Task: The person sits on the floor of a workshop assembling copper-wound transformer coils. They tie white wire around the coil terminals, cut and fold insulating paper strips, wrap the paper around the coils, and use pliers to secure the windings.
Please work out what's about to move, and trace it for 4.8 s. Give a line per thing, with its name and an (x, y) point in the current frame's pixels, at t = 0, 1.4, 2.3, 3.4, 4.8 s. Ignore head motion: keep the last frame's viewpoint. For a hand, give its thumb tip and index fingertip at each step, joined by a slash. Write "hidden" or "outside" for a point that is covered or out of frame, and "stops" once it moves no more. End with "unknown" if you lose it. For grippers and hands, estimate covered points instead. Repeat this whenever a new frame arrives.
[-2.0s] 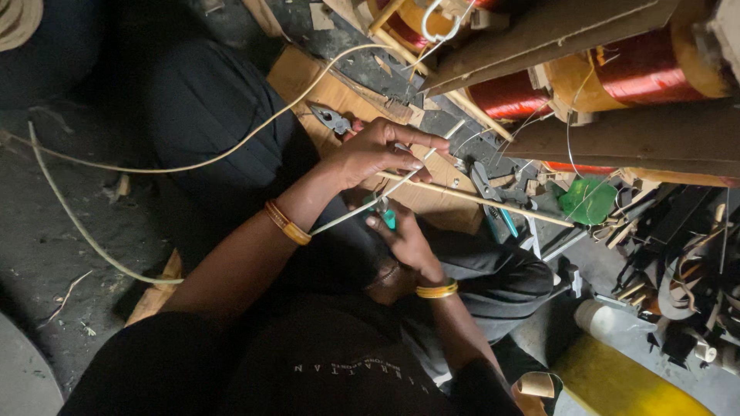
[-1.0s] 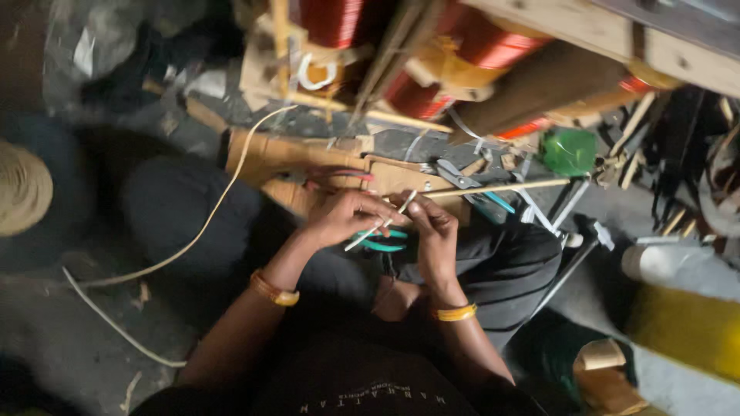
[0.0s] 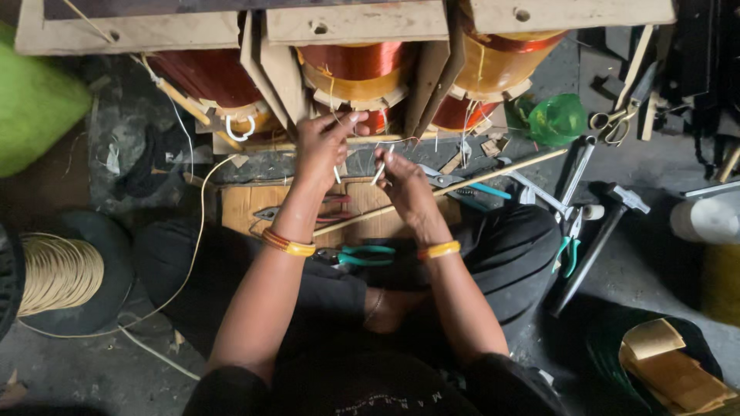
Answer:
short white sleeve piece: (383, 164) (355, 160) (360, 152) (355, 122) (355, 122)
short white sleeve piece: (336, 173) hidden hidden (329, 196) (383, 193)
left hand: (357, 120)/(362, 119) (359, 121)/(361, 120) (365, 126)/(360, 123) (337, 126)/(352, 133) (371, 128)/(377, 132)
right hand: (389, 156)/(378, 157) (355, 164)/(352, 153) (361, 166)/(352, 173) (374, 166)/(357, 165) (384, 187)/(379, 180)

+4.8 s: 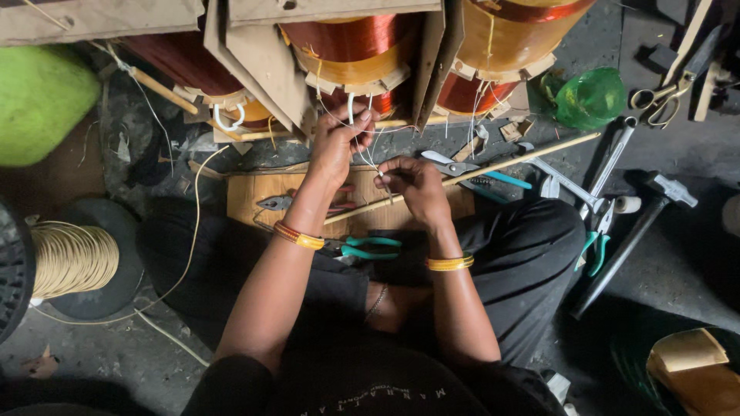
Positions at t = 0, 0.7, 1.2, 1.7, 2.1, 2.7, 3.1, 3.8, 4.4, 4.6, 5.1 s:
short white sleeve piece: (385, 185) (386, 185) (381, 182) (377, 110) (380, 135) (382, 132) (378, 127) (377, 115) (373, 107) stops
left hand: (369, 114)/(376, 118) (369, 114)/(376, 118) (370, 114)/(376, 117) (375, 119)/(386, 111) (384, 110)/(380, 107) (379, 113)/(384, 118) (376, 106)/(381, 105) (381, 96)/(389, 98) (338, 109)/(344, 99) (322, 88)/(318, 62) (382, 102)/(372, 118)
right hand: (386, 178)/(381, 170) (385, 175)/(379, 168) (380, 172)/(376, 162) (382, 124)/(388, 120) (380, 151)/(382, 148) (386, 143)/(380, 149) (379, 147)/(377, 158) (378, 146)/(377, 157) (381, 127)/(375, 126) (377, 129)/(371, 127) (369, 132)/(367, 121)

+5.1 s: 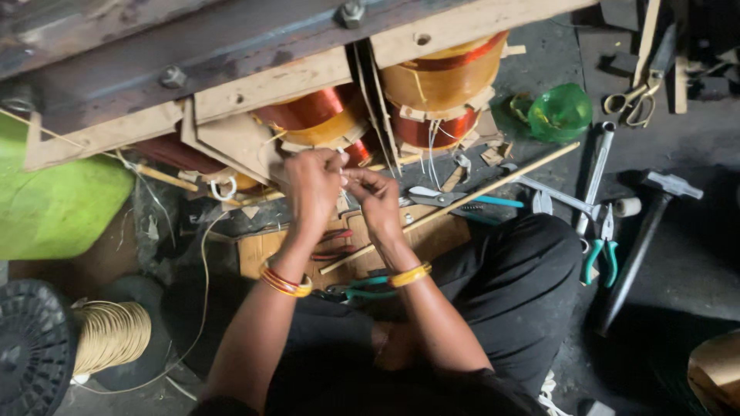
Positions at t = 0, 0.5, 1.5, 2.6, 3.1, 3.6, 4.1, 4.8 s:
left hand: (346, 154)/(341, 169) (328, 159)/(332, 151) (330, 166)/(333, 161) stops
right hand: (344, 181)/(341, 172) (340, 174)/(337, 167) (342, 173)/(333, 167) (340, 174)/(347, 166) (346, 179)/(355, 167) (344, 170)/(339, 184) (338, 174)/(340, 170) (342, 171)/(338, 171)

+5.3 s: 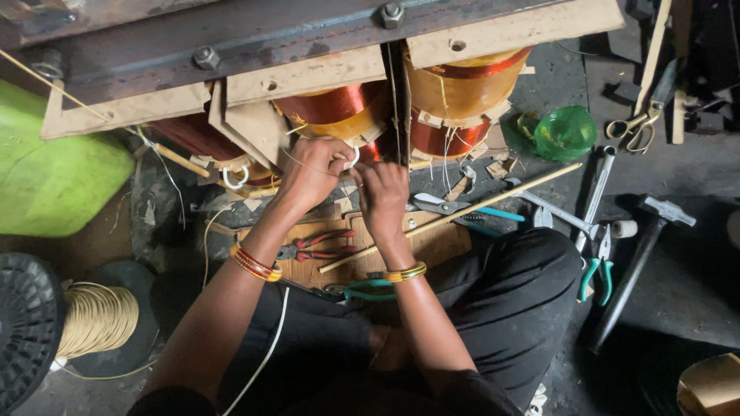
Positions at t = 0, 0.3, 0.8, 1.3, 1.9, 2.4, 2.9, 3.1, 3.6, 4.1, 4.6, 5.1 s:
teal-handled cutting pliers: (363, 290) (363, 290) (363, 290) (363, 290) (363, 290) (363, 290) (363, 290) (350, 293) (357, 225) (357, 204) (356, 232) (373, 253)
right hand: (354, 174)/(359, 165) (360, 170)/(359, 178) (359, 171)/(352, 181) (356, 167)/(354, 176) (357, 172)/(358, 172) (367, 186)/(372, 167) (363, 237)/(353, 233) (360, 296)/(358, 271) (352, 238)/(345, 225) (349, 212)/(346, 203) (348, 226)/(344, 231) (375, 260)/(374, 261)

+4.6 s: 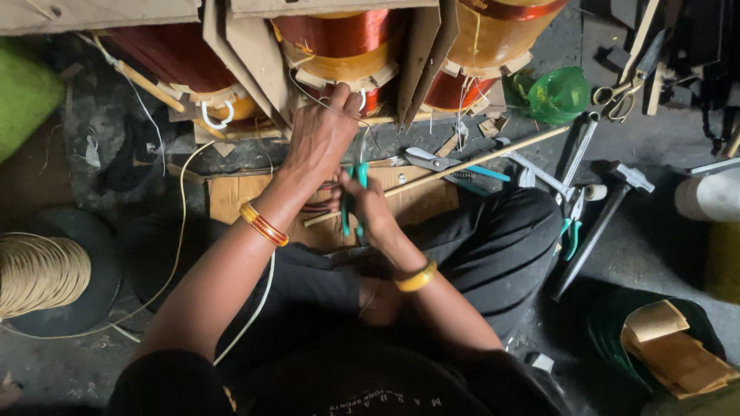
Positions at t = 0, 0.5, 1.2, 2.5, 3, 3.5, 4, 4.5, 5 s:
teal-handled cutting pliers: (356, 185) (371, 206) (358, 207) (355, 216) (358, 211) (366, 214) (368, 212) (370, 231) (370, 231)
long white insulating sleeve: (260, 307) (260, 307) (294, 230) (262, 224) (254, 237) (260, 238) (261, 246) (269, 255) (276, 264)
short white sleeve piece: hidden hidden hidden hidden hidden hidden (298, 155) (340, 225) (407, 179)
left hand: (350, 108)/(349, 104) (354, 114)/(357, 85) (319, 198)/(322, 190) (297, 175)/(304, 149) (295, 176)/(298, 149) (303, 176)/(307, 149) (300, 167)/(301, 144) (348, 207)/(364, 198) (431, 127)/(432, 106)
right hand: (344, 178)/(339, 183) (366, 215)/(364, 216) (346, 217)/(349, 205) (326, 231)/(327, 210) (320, 229)/(319, 209) (321, 230)/(323, 213) (319, 230)/(319, 209) (377, 203)/(373, 200) (478, 107)/(463, 108)

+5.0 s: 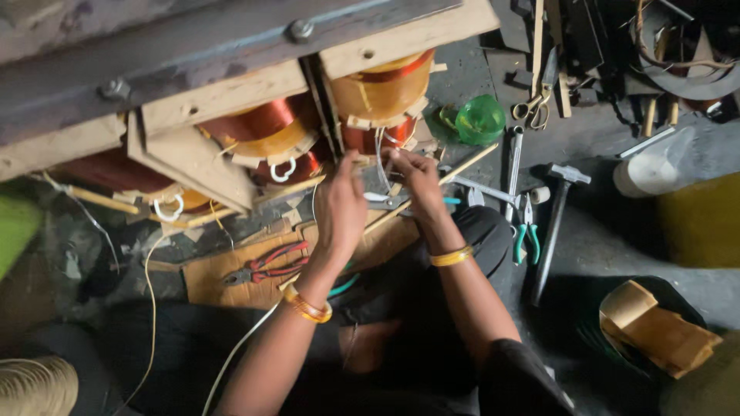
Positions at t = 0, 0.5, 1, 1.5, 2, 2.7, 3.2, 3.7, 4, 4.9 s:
short white sleeve piece: (353, 225) (404, 168) (422, 177) (398, 212) (393, 174) (386, 165) (387, 136) stops
left hand: (355, 176)/(352, 160) (380, 131)/(379, 141) (383, 136)/(387, 141) (381, 136)/(386, 141) (382, 139)/(389, 137) (384, 142)/(387, 145) (394, 142)/(387, 146) (393, 148)/(388, 143) (388, 146)/(392, 150) (388, 161)/(398, 143)
right hand: (396, 150)/(385, 154) (401, 146)/(393, 146) (416, 181)/(416, 179) (394, 199)/(391, 189) (391, 157)/(391, 152) (390, 179)/(383, 182) (390, 180)/(394, 191) (391, 179)/(393, 189) (392, 180)/(396, 191) (382, 195)/(378, 184)

